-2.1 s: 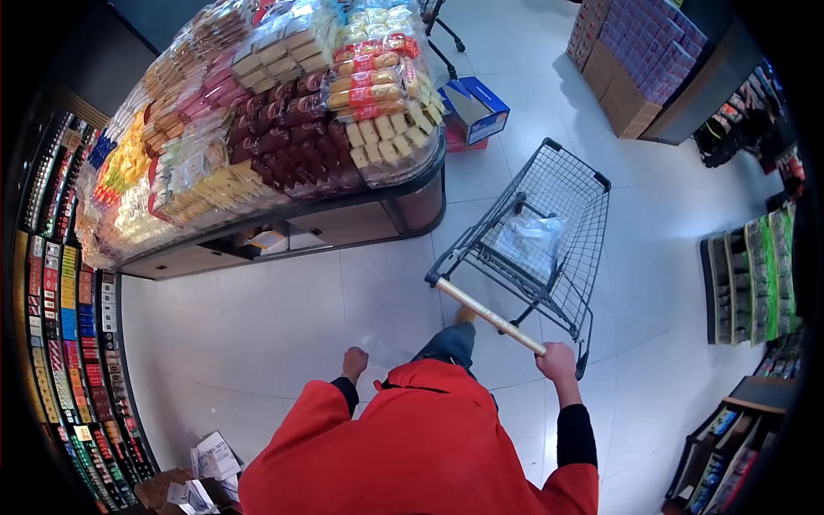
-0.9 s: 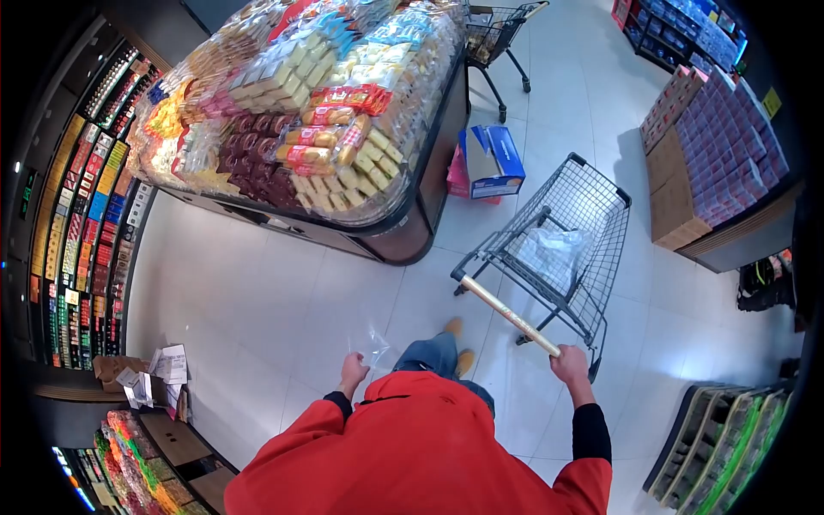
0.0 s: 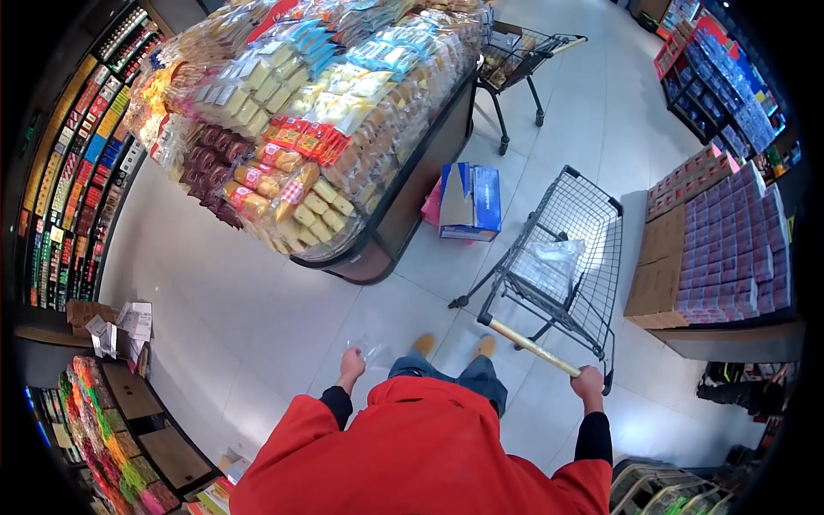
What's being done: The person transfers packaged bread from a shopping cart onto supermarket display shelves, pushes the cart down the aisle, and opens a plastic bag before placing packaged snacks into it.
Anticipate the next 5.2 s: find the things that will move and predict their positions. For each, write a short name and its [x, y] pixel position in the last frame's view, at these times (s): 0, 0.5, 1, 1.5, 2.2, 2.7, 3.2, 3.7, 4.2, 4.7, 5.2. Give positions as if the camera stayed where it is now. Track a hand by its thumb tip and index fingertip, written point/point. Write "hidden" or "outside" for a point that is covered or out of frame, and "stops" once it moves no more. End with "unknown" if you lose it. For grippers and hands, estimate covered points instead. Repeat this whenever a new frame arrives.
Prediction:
wire shopping cart: [561, 265] [597, 223] [604, 188] [611, 147] [626, 113] [628, 94] [628, 81] [634, 74] [634, 75] [638, 86] [637, 94]
clear plastic bag: [367, 348] [424, 349] hidden hidden [545, 221] [578, 163] [604, 99] [629, 110] [643, 126] [653, 147] [655, 161]
left hand: [359, 358]/[360, 350] [422, 364]/[419, 355] [457, 330]/[457, 329] [509, 256]/[506, 259] [559, 229]/[555, 233] [588, 168]/[586, 173] [617, 106]/[616, 109] [632, 102]/[630, 104] [650, 133]/[648, 136] [656, 151]/[654, 153] [656, 166]/[654, 170]
right hand: [575, 375]/[578, 377] [605, 311]/[612, 309] [626, 260]/[629, 264] [630, 210]/[632, 213] [653, 158]/[655, 162] [659, 135]/[661, 138] [659, 118]/[661, 120] [664, 108]/[665, 109] [664, 111]/[664, 113] [658, 120]/[659, 121] [651, 130]/[653, 132]

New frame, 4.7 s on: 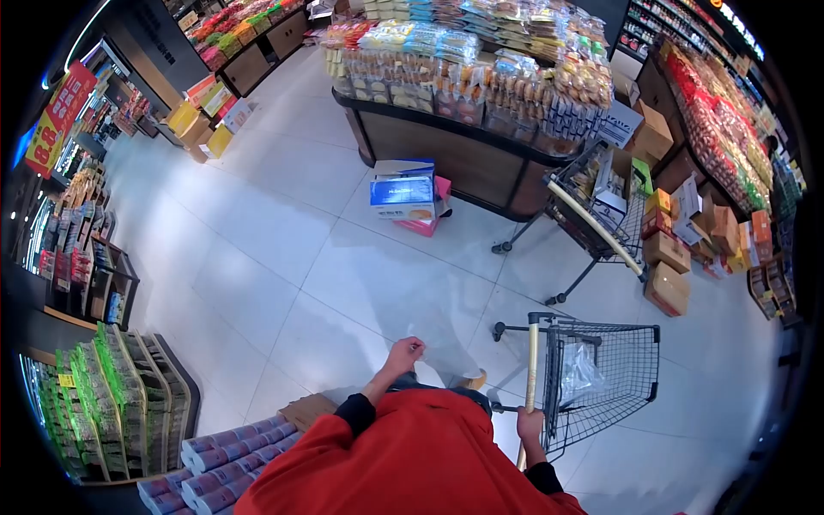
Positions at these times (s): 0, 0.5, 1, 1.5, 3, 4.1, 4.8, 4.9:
wire shopping cart: [586, 376] [549, 357] [514, 325] [441, 291] [291, 209] [263, 147] [259, 113] [259, 112]
clear plastic bag: [435, 350] [377, 307] [355, 248] [297, 227] [250, 152] [255, 91] [264, 61] [268, 58]
left hand: [424, 349]/[423, 348] [366, 301]/[364, 299] [345, 246]/[347, 239] [288, 233]/[290, 226] [239, 160]/[241, 153] [244, 94]/[249, 88] [262, 62]/[268, 53] [268, 57]/[273, 49]
right hand: [520, 409]/[523, 416] [493, 382]/[495, 391] [446, 357]/[447, 369] [408, 318]/[404, 330] [271, 234]/[270, 242] [246, 160]/[243, 166] [257, 122]/[253, 128] [259, 119]/[255, 124]

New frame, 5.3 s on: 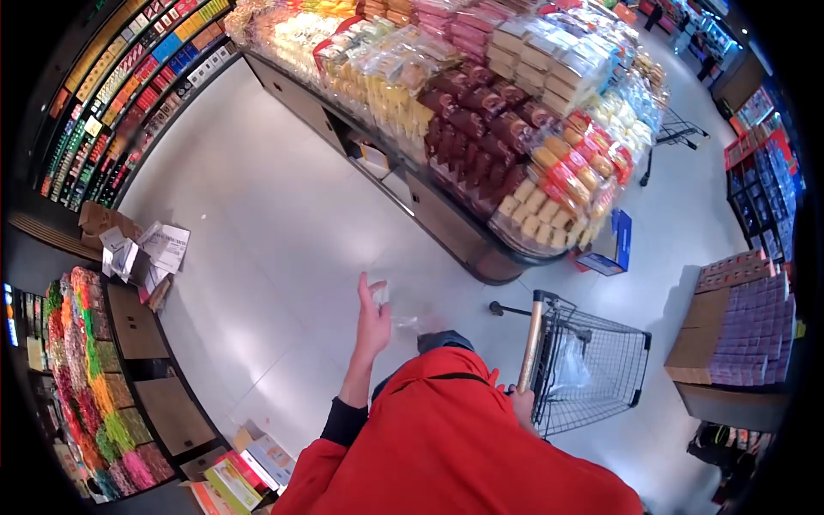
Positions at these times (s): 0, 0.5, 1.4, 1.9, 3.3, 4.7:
wire shopping cart: [582, 364] [541, 336] [510, 285] [512, 286] [529, 280] [529, 280]
clear plastic bag: [407, 304] [411, 217] [405, 176] [419, 153] [409, 158] [404, 153]
dark brown snack packet: [483, 100] [483, 100] [483, 100] [483, 100] [464, 86] [395, 175]
left hand: [385, 307]/[363, 275] [390, 215]/[387, 192] [397, 168]/[397, 147] [407, 147]/[410, 120] [388, 145]/[396, 124] [382, 141]/[389, 120]
right hand: [511, 386]/[513, 396] [468, 350]/[470, 361] [451, 280]/[453, 297] [461, 277]/[460, 298] [464, 76]/[468, 67] [440, 135]/[444, 124]

